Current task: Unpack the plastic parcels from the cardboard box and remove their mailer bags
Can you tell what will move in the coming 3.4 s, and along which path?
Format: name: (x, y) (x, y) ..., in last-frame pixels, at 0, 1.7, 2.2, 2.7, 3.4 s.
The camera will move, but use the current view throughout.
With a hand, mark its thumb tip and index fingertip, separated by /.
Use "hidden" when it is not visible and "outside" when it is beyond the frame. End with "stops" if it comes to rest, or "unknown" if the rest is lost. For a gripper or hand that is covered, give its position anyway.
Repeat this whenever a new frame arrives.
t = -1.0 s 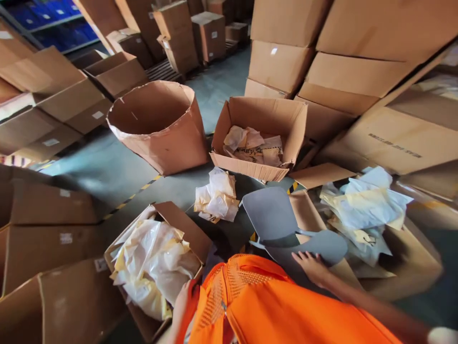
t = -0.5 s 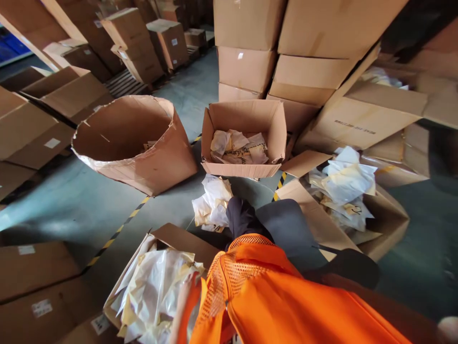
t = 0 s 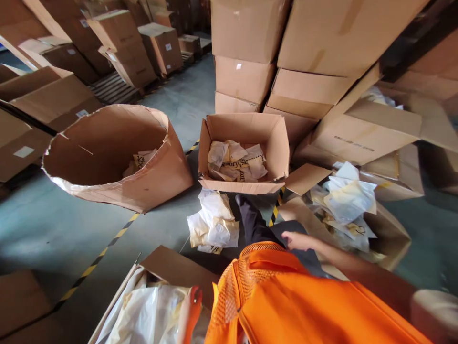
cream mailer bag with black lettering: (219, 156) hidden hidden hidden (313, 193)

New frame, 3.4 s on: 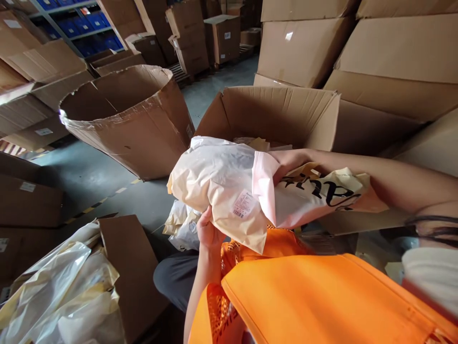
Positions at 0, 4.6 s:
translucent plastic parcel with label: (218, 186) (259, 180)
left hand: (212, 205)/(222, 193) outside
right hand: (272, 186)/(255, 174) (263, 163)/(264, 166)

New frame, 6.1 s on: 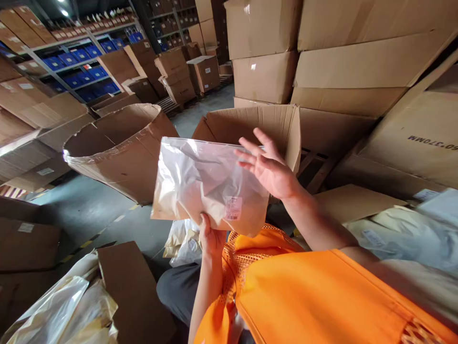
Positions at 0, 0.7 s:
left hand: (201, 208)/(209, 199) (196, 218)/(202, 202)
right hand: (255, 156)/(249, 128) (261, 170)/(263, 155)

